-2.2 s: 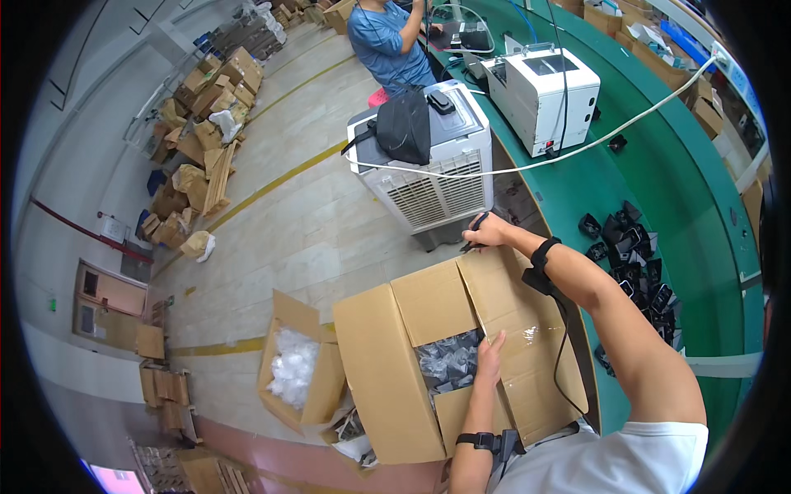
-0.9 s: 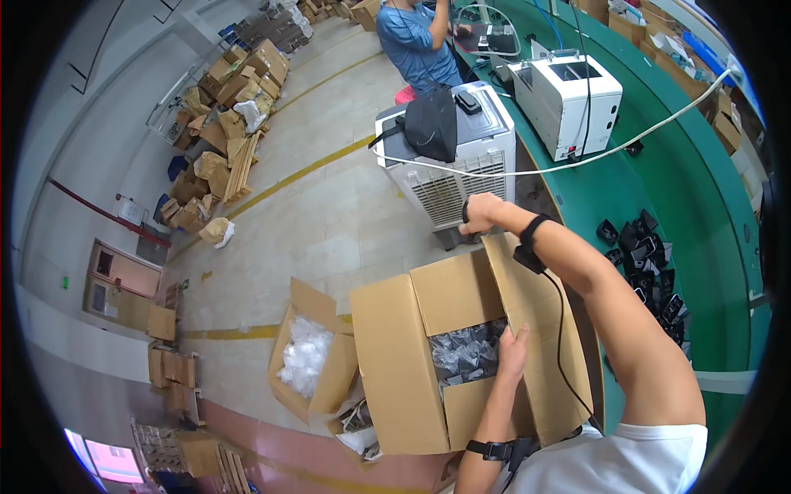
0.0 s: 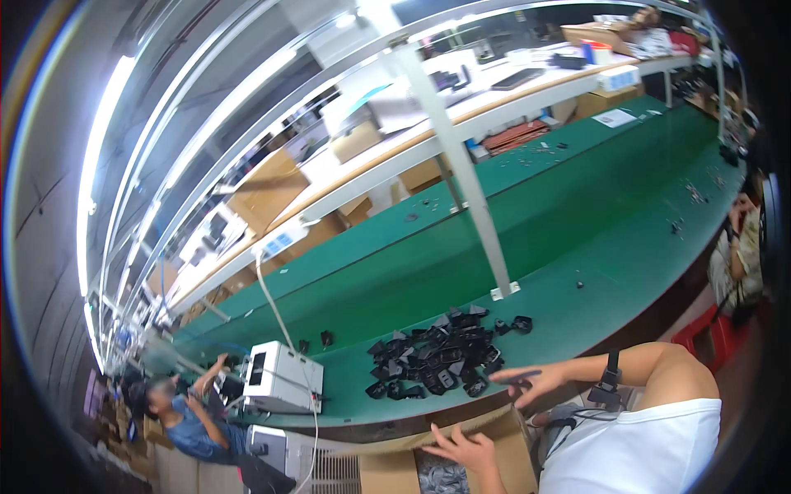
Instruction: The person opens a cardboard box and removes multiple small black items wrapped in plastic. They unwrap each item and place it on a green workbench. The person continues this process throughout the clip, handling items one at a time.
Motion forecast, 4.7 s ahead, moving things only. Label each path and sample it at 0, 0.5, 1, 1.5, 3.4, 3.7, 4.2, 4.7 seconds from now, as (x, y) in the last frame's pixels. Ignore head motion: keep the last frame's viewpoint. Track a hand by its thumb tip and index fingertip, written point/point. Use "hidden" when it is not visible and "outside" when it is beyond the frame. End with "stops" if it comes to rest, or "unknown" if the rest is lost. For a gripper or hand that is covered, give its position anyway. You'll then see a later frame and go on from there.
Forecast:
large cardboard box: (445, 469) (461, 479) outside outside outside outside outside (473, 493)
slim dark box cutter: (519, 377) (516, 299) (498, 448) (525, 385) hidden hidden hidden hidden
left hand: (469, 436)/(456, 426) (489, 475)/(474, 465) (466, 451)/(482, 432) (508, 372)/(507, 362) outside outside outside (597, 478)/(585, 487)
right hand: (517, 410)/(491, 381) (501, 299)/(483, 303) (504, 452)/(482, 443) (534, 401)/(513, 364) (598, 184)/(594, 185) (541, 402)/(535, 403) (523, 448)/(478, 464) (481, 375)/(464, 373)

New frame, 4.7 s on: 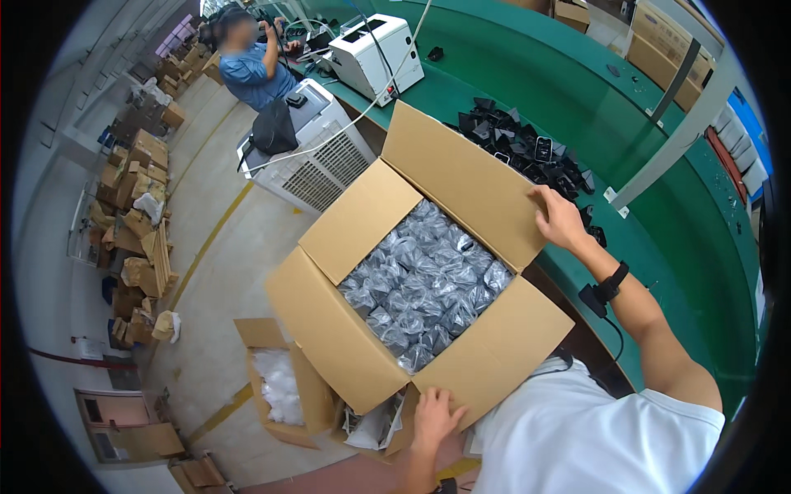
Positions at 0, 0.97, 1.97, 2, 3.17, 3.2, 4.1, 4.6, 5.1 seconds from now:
large cardboard box: (423, 284) (434, 275) (429, 271) (430, 269) (430, 272) (429, 273) (444, 254) (420, 283) (448, 242)
left hand: (463, 404)/(451, 396) (430, 362)/(433, 356) (421, 377)/(423, 360) (422, 376)/(423, 360) (409, 383)/(412, 365) (409, 383)/(412, 365) (416, 375)/(421, 359) (401, 389)/(409, 373) (433, 355)/(446, 361)
right hand: (541, 212)/(534, 192) (520, 212)/(536, 179) (498, 239)/(510, 218) (498, 237)/(510, 216) (495, 252)/(503, 243) (493, 254)/(501, 245) (520, 223)/(530, 219) (490, 261)/(496, 260) (514, 277)/(527, 285)

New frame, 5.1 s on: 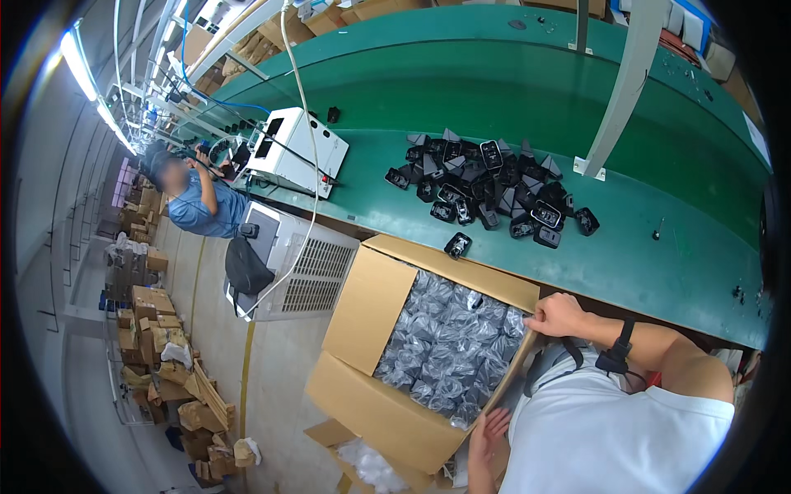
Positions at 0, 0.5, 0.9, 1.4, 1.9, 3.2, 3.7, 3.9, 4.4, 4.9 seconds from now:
large cardboard box: (445, 343) (448, 333) (446, 326) (446, 327) (453, 317) (429, 319) (429, 318) (429, 318) (425, 318) (429, 323)
left hand: (483, 416)/(498, 412) (419, 396)/(415, 395) (421, 386)/(429, 380) (419, 388)/(395, 389) (407, 337)/(403, 332) (355, 309)/(319, 296) (355, 318)/(326, 304) (355, 321)/(326, 310) (356, 327)/(328, 317) (357, 342)/(330, 332)
right hand: (528, 325)/(544, 322) (536, 322)/(540, 307) (535, 303)/(538, 301) (511, 270)/(513, 262) (506, 322)/(506, 318) (519, 312)/(521, 310) (522, 316)/(525, 314) (525, 314)/(527, 311) (532, 312)/(530, 310) (534, 313)/(530, 310)

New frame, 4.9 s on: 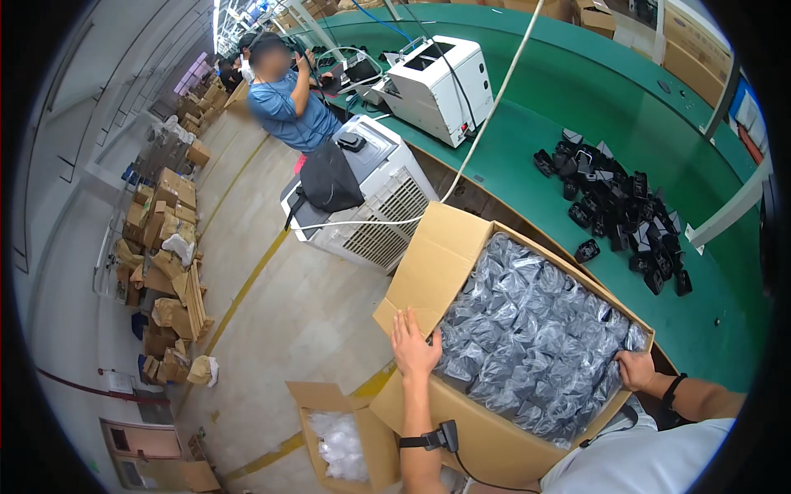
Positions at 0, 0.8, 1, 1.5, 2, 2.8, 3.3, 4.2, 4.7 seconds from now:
large cardboard box: (531, 340) (540, 333) (535, 335) (513, 330) (520, 321) (509, 322) stops
black plastic housing: hidden hidden hidden hidden hidden (577, 363) (557, 395) (555, 385) (555, 385)
black plastic housing: hidden hidden hidden hidden hidden hidden (602, 358) (628, 325) (612, 313)
bunch of clear plastic bags: hidden hidden hidden hidden hidden (579, 366) (557, 397) (546, 404) (557, 405)
clear plastic bag: hidden hidden hidden hidden hidden hidden (597, 356) (624, 320) (619, 329)
left hand: (435, 332)/(407, 309) (471, 243)/(462, 245) (457, 245)/(448, 250) (438, 267)/(422, 272) (483, 348)/(474, 332) (583, 385)/(575, 383) (556, 395)/(548, 411) (572, 399)/(543, 414) (556, 411)/(548, 421)
right hand: (621, 363)/(619, 359) (618, 372)/(617, 368) (618, 372)/(617, 369) (600, 352)/(598, 350) (607, 350)/(606, 343) (598, 365)/(602, 368) (600, 357)/(596, 344) (629, 306)/(624, 304) (628, 330)/(628, 320)

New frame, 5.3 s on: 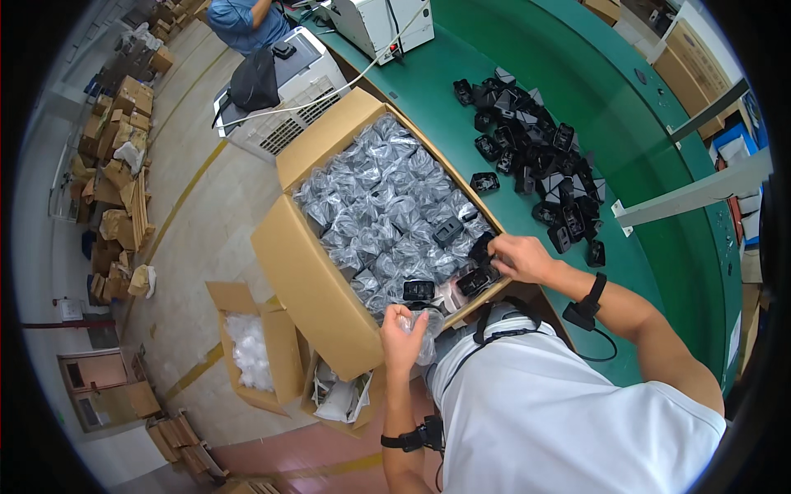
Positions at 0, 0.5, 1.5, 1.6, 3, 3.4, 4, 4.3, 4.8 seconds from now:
black plastic housing: (475, 282) (480, 283) (473, 259) (471, 260) (477, 268) stops
bunch of clear plastic bags: (423, 333) (410, 343) (401, 356) (399, 357) (398, 322) (359, 326) (351, 332) (353, 352) (375, 341)
clear plastic bag: (512, 248) (522, 243) (492, 264) (489, 263) hidden hidden hidden hidden hidden
left hand: (418, 314)/(409, 315) (406, 331)/(401, 324) (396, 329)/(401, 333) (386, 333)/(395, 335) (350, 267)/(377, 248) (319, 294)/(332, 304) (336, 299)/(352, 298) (323, 325)/(342, 337) (374, 324)/(381, 331)
right hand: (496, 266)/(490, 250) (493, 276)/(498, 275) (478, 253)/(480, 250) (476, 246)/(475, 244) (359, 279)/(357, 266) (353, 303)/(362, 293) (364, 335)/(350, 327) (390, 305)/(386, 293) (394, 291)/(398, 292)

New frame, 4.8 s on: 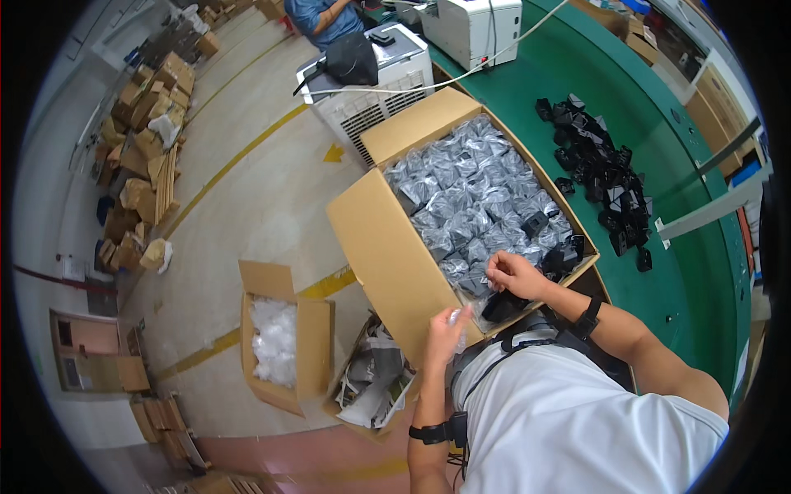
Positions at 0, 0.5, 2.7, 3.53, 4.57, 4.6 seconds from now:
bunch of clear plastic bags: (460, 325) (451, 318) (462, 326) (464, 303) (480, 300) (480, 300)
left hand: (465, 305)/(464, 315) (456, 302)/(450, 313) (473, 294)/(464, 307) (457, 302)/(453, 311) (490, 284)/(478, 287) (490, 284)/(478, 288)
right hand: (488, 272)/(491, 274) (492, 272)/(488, 265) (505, 292)/(496, 283) (509, 286)/(500, 276) (531, 266)/(532, 253) (532, 267)/(532, 253)

